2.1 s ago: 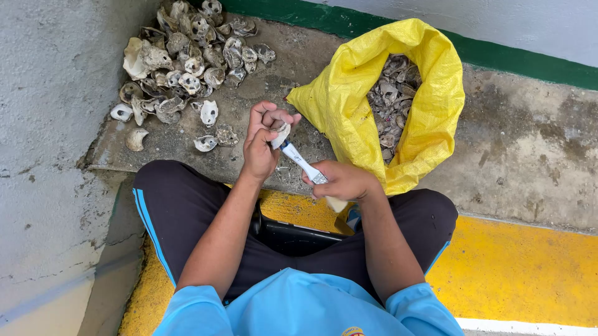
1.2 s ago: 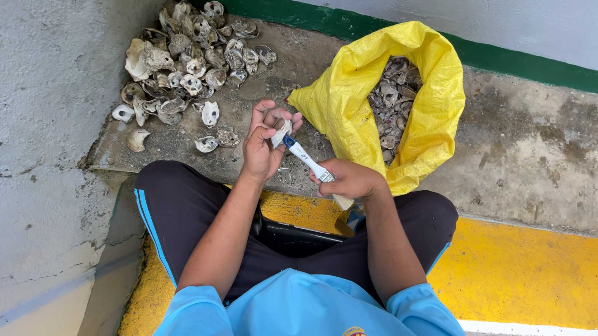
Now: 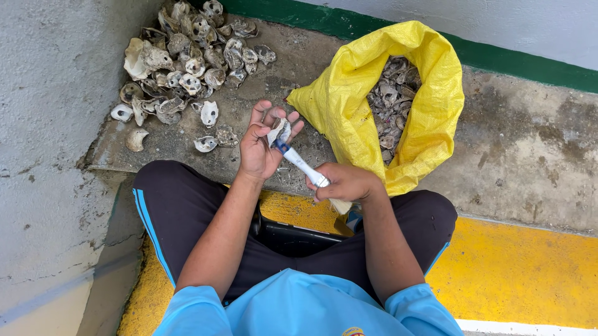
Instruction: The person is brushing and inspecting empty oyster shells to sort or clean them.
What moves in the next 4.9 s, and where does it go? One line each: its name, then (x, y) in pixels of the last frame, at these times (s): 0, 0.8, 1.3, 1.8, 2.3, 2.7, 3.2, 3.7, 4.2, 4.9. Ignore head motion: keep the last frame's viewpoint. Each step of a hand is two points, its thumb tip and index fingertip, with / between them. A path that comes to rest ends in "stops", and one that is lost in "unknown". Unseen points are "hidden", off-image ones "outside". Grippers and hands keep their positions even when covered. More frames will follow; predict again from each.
paintbrush with white and blue handle: (312, 174) (340, 155) (337, 149) (324, 164) (339, 150) (320, 160) (304, 163) (307, 164) (305, 166) (318, 161)
whitish oyster shell: (278, 133) (286, 133) (288, 133) (286, 134) (286, 135) (288, 134) (288, 135) (288, 131) (270, 117) (181, 90)
left hand: (268, 127)/(268, 104) (281, 128)/(279, 108) (281, 130)/(281, 109) (279, 131)/(280, 110) (278, 131)/(277, 110) (281, 127)/(281, 110) (284, 127)/(284, 111) (284, 125)/(283, 106) (264, 107)/(259, 98) (226, 112)/(206, 110)
right hand: (315, 200)/(315, 194) (309, 143)/(321, 140) (300, 153)/(307, 145) (291, 152)/(300, 146) (301, 157)/(308, 147) (299, 171)/(292, 139) (292, 175)/(290, 139) (292, 173)/(290, 142) (292, 186)/(285, 164) (303, 181)/(303, 167)

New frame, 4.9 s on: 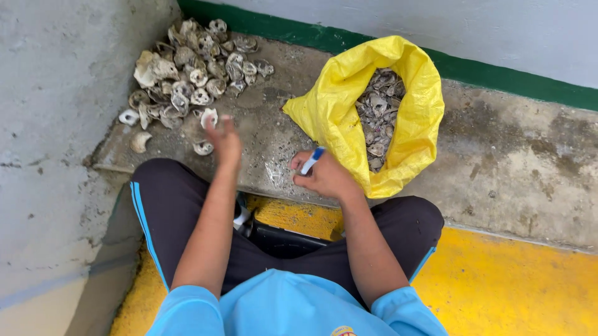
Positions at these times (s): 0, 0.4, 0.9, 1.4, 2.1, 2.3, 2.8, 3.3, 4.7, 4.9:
paintbrush with white and blue handle: (310, 163) (471, 154) (483, 150) (468, 152) (373, 160) (354, 170) (326, 163) (327, 158) (333, 166) (332, 166)
gray and white oyster shell: hidden hidden hidden (251, 97) (219, 91) (240, 84) (284, 154) (270, 146) (291, 148) (291, 149)
left hand: (229, 117)/(211, 115) (342, 139)/(345, 125) (383, 140)/(386, 133) (258, 98)/(250, 85) (226, 105)/(214, 81) (243, 114)/(247, 86) (290, 167)/(292, 134) (281, 158)/(273, 129) (299, 164)/(300, 136) (298, 165)/(299, 137)
right hand: (296, 182)/(296, 169) (436, 145)/(456, 140) (472, 138)/(472, 137) (450, 139)/(456, 138) (340, 168)/(348, 157) (327, 180)/(329, 168) (307, 167)/(308, 160) (309, 161)/(309, 154) (313, 166)/(309, 157) (319, 161)/(314, 153)

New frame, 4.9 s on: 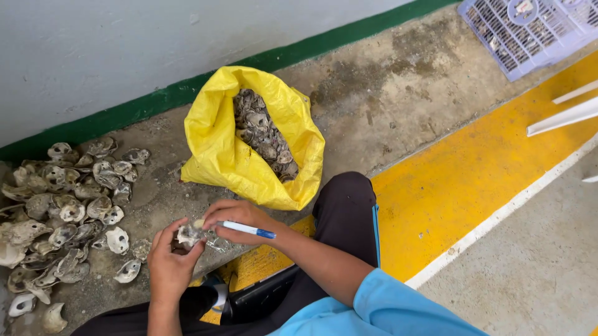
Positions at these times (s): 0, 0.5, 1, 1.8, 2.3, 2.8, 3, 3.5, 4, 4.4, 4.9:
paintbrush with white and blue handle: (233, 226) (230, 234) (227, 232) (241, 249) (234, 262) (227, 274) (224, 279) (250, 209) (245, 209) (248, 217) (239, 215)
gray and white oyster shell: (190, 235) (190, 240) (192, 241) (147, 238) (121, 236) stops
small oyster shell with dark patch: hidden hidden hidden hidden hidden hidden (274, 142) (202, 224) (203, 230) (191, 228) (202, 216)
left hand: (206, 245)/(189, 220) (205, 247)/(190, 219) (207, 248)/(193, 221) (131, 252)/(100, 244) (286, 158)/(286, 150) (276, 158)/(273, 151) (277, 155)/(274, 132) (216, 233)/(187, 200) (217, 239)/(190, 205) (196, 226)/(189, 211) (191, 222)/(201, 207)
right hand: (217, 231)/(207, 229) (220, 238)/(208, 234) (215, 241)/(203, 239) (246, 260)/(236, 260) (246, 272)/(234, 268) (246, 267)/(233, 260) (242, 271)/(228, 265) (230, 220)/(226, 213) (228, 216)/(224, 208) (231, 225)/(228, 217) (225, 225)/(223, 217)

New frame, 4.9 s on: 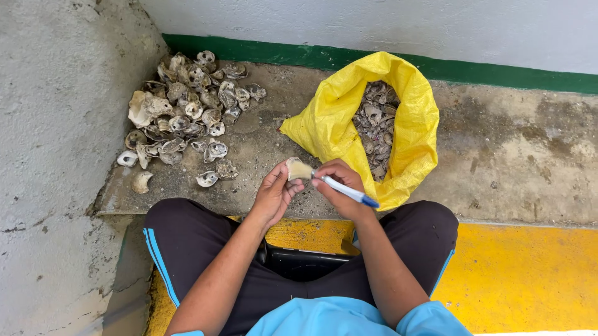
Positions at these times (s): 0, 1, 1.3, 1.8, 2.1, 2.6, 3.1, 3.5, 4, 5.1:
left hand: (283, 168)/(294, 160) (287, 173)/(282, 161) (285, 172)/(281, 161) (287, 173)/(282, 161) (289, 175)/(284, 162) (288, 174)/(285, 162) (287, 173)/(283, 161) (285, 173)/(281, 160) (298, 179)/(295, 160) (297, 182)/(292, 158)

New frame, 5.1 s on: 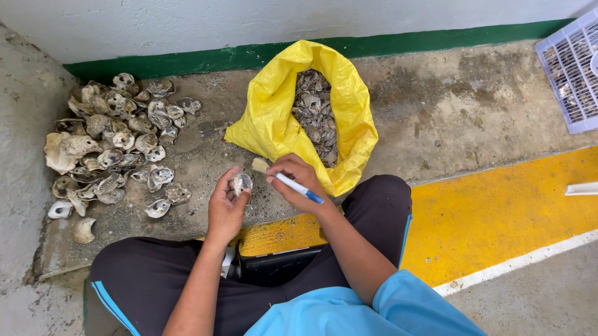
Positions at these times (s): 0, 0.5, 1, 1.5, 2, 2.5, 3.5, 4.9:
paintbrush with white and blue handle: (287, 181) (287, 188) (289, 184) (292, 178) (286, 184) (296, 179) (290, 196) (389, 112)
left hand: (249, 191)/(238, 169) (246, 191)/(241, 176) (246, 188)/(236, 172) (245, 187)/(236, 173) (247, 190)/(238, 177) (245, 189)/(239, 175) (251, 195)/(243, 183) (243, 185)/(237, 170)
right hand: (268, 183)/(267, 176) (268, 197)/(268, 189) (269, 186)/(269, 179) (274, 177)/(275, 170) (267, 195)/(268, 188) (277, 179)/(279, 172) (271, 203)/(269, 198) (406, 15)/(340, 24)

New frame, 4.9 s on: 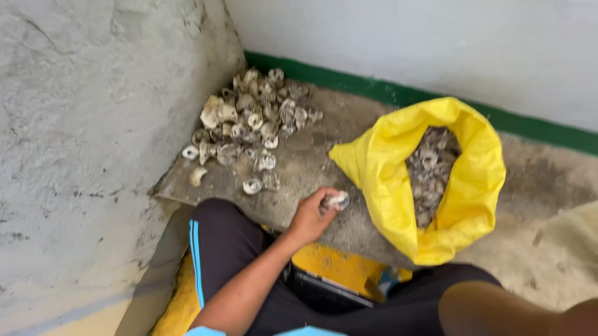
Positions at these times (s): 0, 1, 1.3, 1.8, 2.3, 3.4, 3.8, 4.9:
paintbrush with white and blue handle: (579, 238) (556, 300) (407, 240) (371, 221) (379, 220) (388, 216) stops
left hand: (337, 208)/(338, 194) (335, 206)/(334, 192) (338, 213)/(337, 200) (339, 217)/(337, 202) (338, 219)/(335, 204) (338, 222)/(334, 206) stops
right hand: outside/(554, 134) (567, 258)/(487, 205) (429, 233)/(380, 227) (356, 222)/(358, 209) (362, 224)/(362, 213) (367, 220)/(366, 214) (374, 211)/(373, 206) (372, 212)/(369, 205)

